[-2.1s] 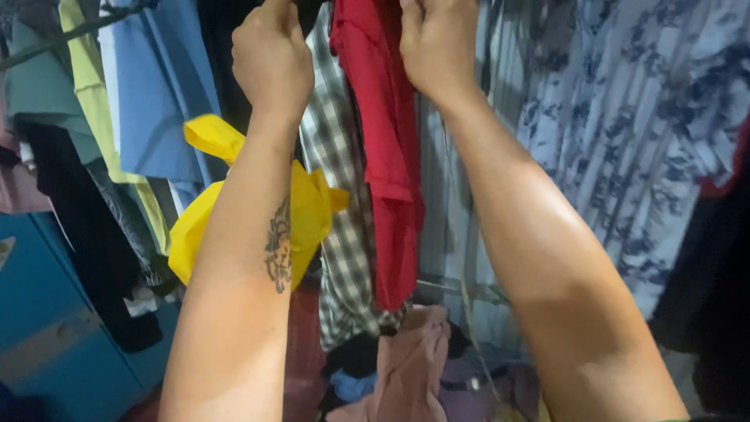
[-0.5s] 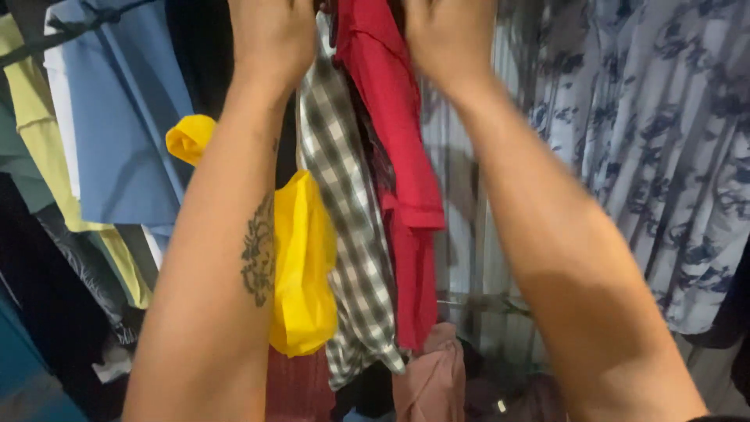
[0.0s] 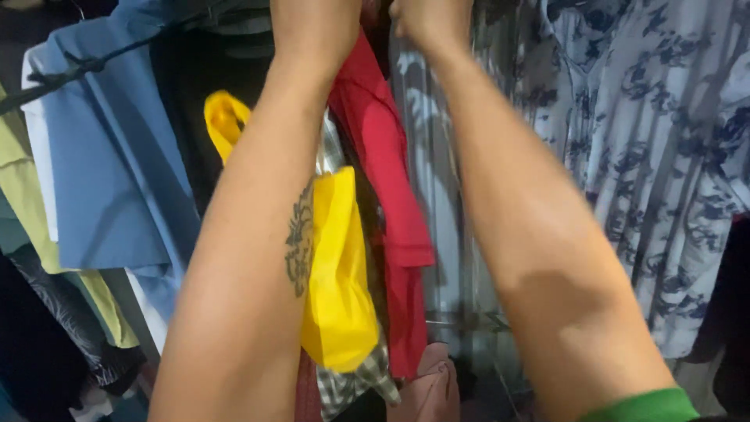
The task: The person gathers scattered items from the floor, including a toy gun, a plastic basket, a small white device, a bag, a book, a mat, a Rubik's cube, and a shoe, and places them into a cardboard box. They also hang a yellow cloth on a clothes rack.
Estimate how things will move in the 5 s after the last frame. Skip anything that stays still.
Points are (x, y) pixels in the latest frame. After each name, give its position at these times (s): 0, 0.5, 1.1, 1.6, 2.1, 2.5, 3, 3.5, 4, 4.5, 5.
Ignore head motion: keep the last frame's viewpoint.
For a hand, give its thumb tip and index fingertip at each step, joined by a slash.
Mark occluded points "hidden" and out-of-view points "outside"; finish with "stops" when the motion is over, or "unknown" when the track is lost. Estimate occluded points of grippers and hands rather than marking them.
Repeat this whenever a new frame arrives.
yellow cloth tied to a string with trailing scraps: (336, 270) (318, 325) (343, 330) (358, 330) (358, 349) (358, 349) (358, 349) hidden hidden hidden hidden
right hand: outside/(395, 4) (365, 26)/(359, 41) (382, 64)/(380, 72) (390, 76)/(395, 78) unknown

